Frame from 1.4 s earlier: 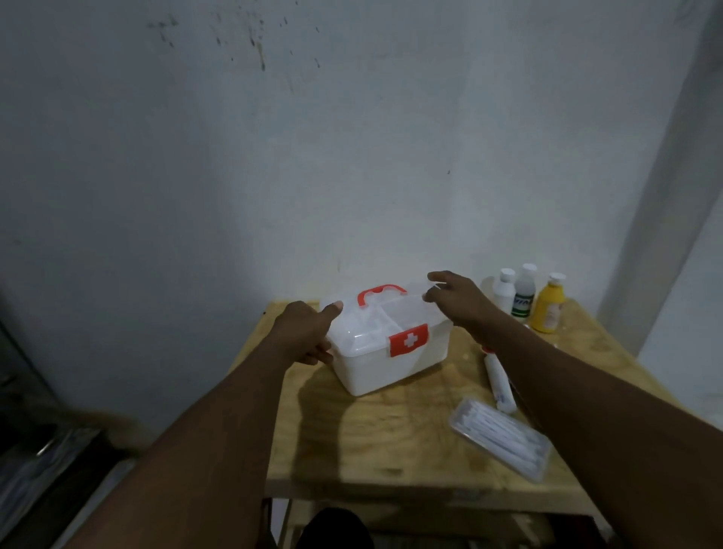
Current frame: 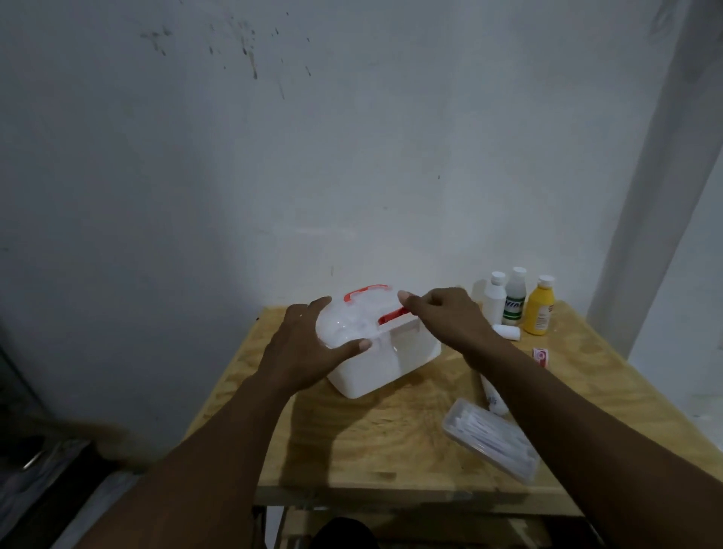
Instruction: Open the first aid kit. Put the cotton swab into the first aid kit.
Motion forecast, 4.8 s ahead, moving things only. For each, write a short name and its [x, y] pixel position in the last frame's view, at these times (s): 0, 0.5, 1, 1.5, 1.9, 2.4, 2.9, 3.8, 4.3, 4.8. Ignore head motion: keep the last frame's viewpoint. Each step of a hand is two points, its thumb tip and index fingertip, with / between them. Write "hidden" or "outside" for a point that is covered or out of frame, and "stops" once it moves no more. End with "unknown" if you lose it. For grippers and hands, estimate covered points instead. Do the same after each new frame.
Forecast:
white first aid box with clear lid: [380, 342] [377, 350] [376, 357] [371, 368] [371, 369] [376, 372] [374, 368] stops
clear box of cotton swabs: [490, 439] [490, 439] [490, 439] [490, 439] [490, 439] [488, 440] [458, 298] hidden hidden hidden
left hand: [369, 345]/[338, 306] [321, 265]/[312, 299] [296, 257]/[308, 290] [327, 299]/[319, 315] [312, 337]/[312, 340] [309, 354]/[309, 352] [305, 350]/[305, 354] [303, 343]/[307, 345] [303, 344]/[306, 346] [306, 343]/[312, 348]
right hand: [402, 288]/[412, 317] [418, 248]/[413, 249] [402, 240]/[406, 229] [413, 295]/[415, 295] [457, 356]/[463, 359] [459, 446]/[471, 401] [438, 282]/[467, 275] [397, 336]/[402, 337] [374, 295]/[391, 327] [367, 288]/[356, 335]

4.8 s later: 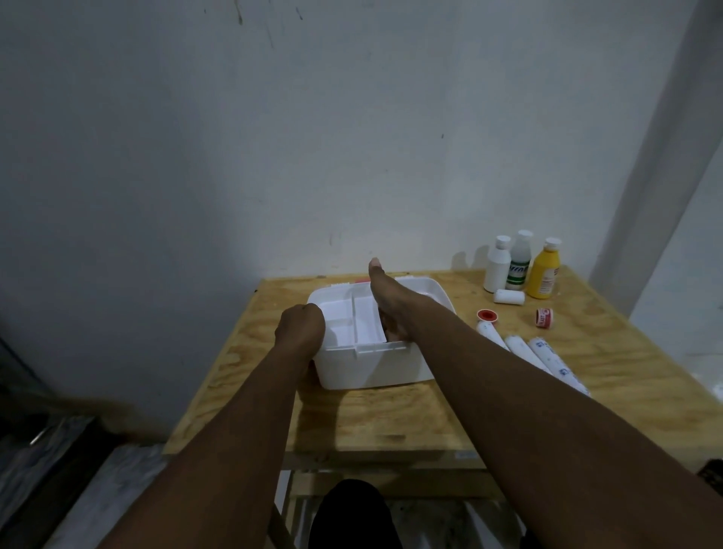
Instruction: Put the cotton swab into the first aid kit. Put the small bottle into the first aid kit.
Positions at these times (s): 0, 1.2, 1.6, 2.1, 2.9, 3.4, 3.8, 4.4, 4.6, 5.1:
white first aid box with clear lid: [375, 334] [390, 333] [397, 329] [403, 325] [405, 320] [406, 319] [406, 318] [404, 329] stops
small white bottle-like roll: [509, 298] [509, 298] [509, 298] [509, 298] [509, 298] [509, 298] [501, 277] [366, 316] [357, 320] [365, 317]
left hand: [309, 312]/[315, 317] [325, 307]/[330, 313] [329, 302]/[332, 309] [325, 300]/[336, 310] [330, 295]/[339, 301] [330, 294]/[340, 301] [329, 295]/[338, 301] [335, 304]/[347, 313] stops
right hand: [371, 254]/[360, 304] [388, 264]/[396, 294] [479, 260]/[477, 270] [490, 312]/[493, 305] [486, 311]/[492, 313] [510, 311]/[506, 296] [502, 281]/[506, 273] [372, 313]/[359, 314] [373, 314]/[352, 307] [378, 307]/[355, 300]

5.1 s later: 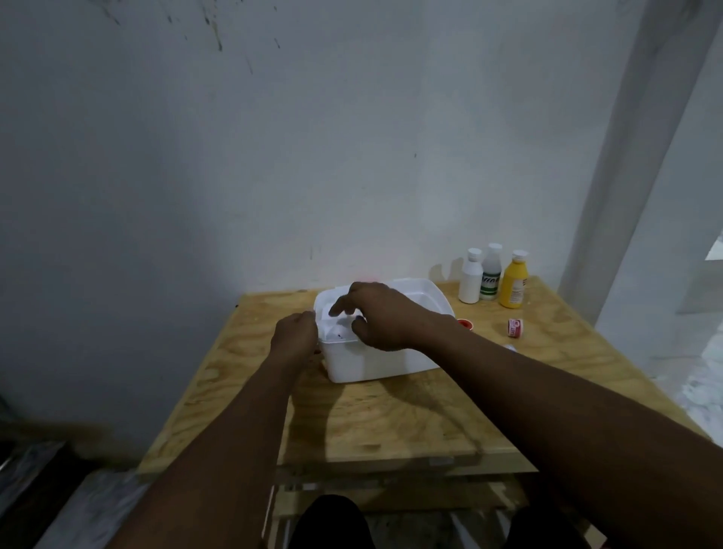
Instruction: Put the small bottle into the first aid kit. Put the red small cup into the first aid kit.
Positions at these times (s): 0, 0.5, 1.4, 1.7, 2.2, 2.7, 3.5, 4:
small red and white cup-like roll: [464, 325] [464, 325] [465, 281] [465, 267] [326, 293] [332, 310] stops
small red and white cup-like roll: [515, 328] [515, 328] [518, 327] [502, 274] [351, 288] [344, 302] [351, 304] [351, 304]
left hand: [312, 315]/[323, 323] [435, 275]/[432, 269] [471, 316]/[469, 308] [464, 264]/[455, 264] [326, 291]/[323, 289] [333, 307]/[332, 302] [319, 304]/[316, 299] [315, 306]/[322, 304]
right hand: [354, 319]/[332, 313] [504, 298]/[505, 290] [511, 324]/[516, 324] [496, 272]/[501, 276] [343, 288]/[350, 286] [342, 299]/[343, 296] [420, 270]/[417, 265] [458, 350]/[464, 339]

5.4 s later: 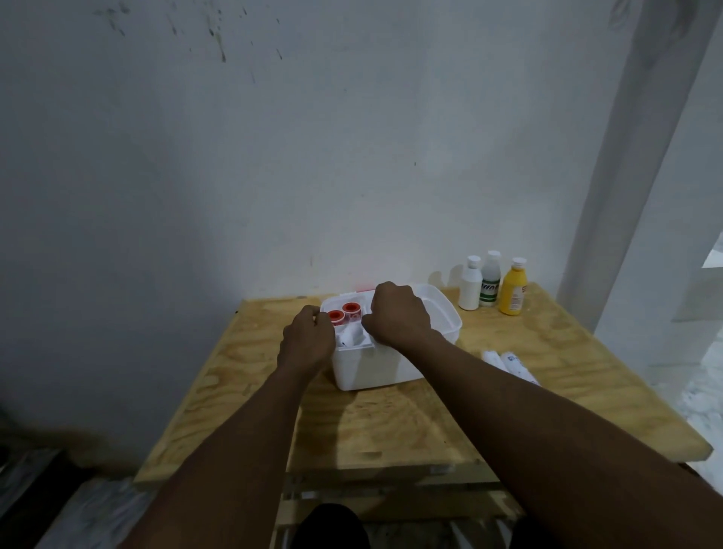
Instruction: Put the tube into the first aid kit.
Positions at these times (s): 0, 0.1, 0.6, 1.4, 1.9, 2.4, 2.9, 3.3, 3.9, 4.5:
white wrapped tube: [495, 361] [495, 361] [502, 373] [515, 392] [517, 391] [517, 344] [523, 344] [449, 270] [406, 320] [406, 330]
white wrapped tube with blue print: [520, 368] [520, 368] [528, 378] [541, 394] [562, 390] [563, 337] [562, 341] [508, 260] [429, 315] [427, 328]
left hand: [318, 311]/[321, 310] [317, 311]/[320, 310] [316, 312]/[320, 309] [519, 345]/[514, 326] [520, 371]/[497, 350] [527, 336]/[510, 308] [531, 343]/[518, 317] [451, 267]/[442, 246] [412, 334]/[410, 317] [408, 332]/[408, 327]
right hand: [370, 316]/[378, 308] [370, 315]/[379, 309] [405, 292]/[408, 293] [515, 364]/[507, 347] [543, 372]/[542, 360] [546, 331]/[552, 310] [545, 342]/[551, 326] [500, 259]/[502, 244] [422, 324]/[421, 308] [425, 328]/[421, 321]

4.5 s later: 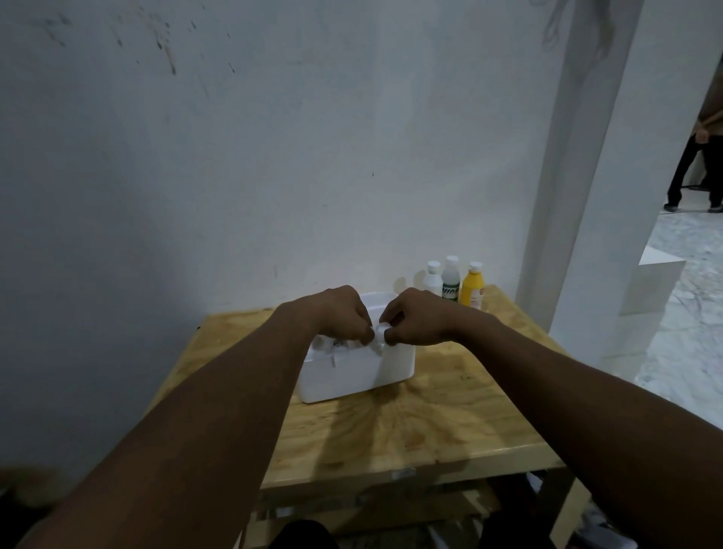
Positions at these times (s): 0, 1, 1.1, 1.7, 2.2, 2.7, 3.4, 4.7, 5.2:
left hand: [369, 339]/[369, 333] [364, 333]/[371, 322] [363, 334]/[371, 320] [361, 319]/[372, 316] [375, 337]/[370, 318] [361, 332]/[372, 316] [377, 327]/[367, 321] [368, 313]/[372, 309] [414, 277]/[413, 267]
right hand: [384, 334]/[382, 327] [392, 328]/[381, 314] [392, 328]/[380, 313] [389, 318]/[380, 305] [391, 327]/[383, 310] [387, 317]/[384, 306] [387, 319]/[386, 309] [396, 302]/[392, 297] [463, 263]/[461, 257]

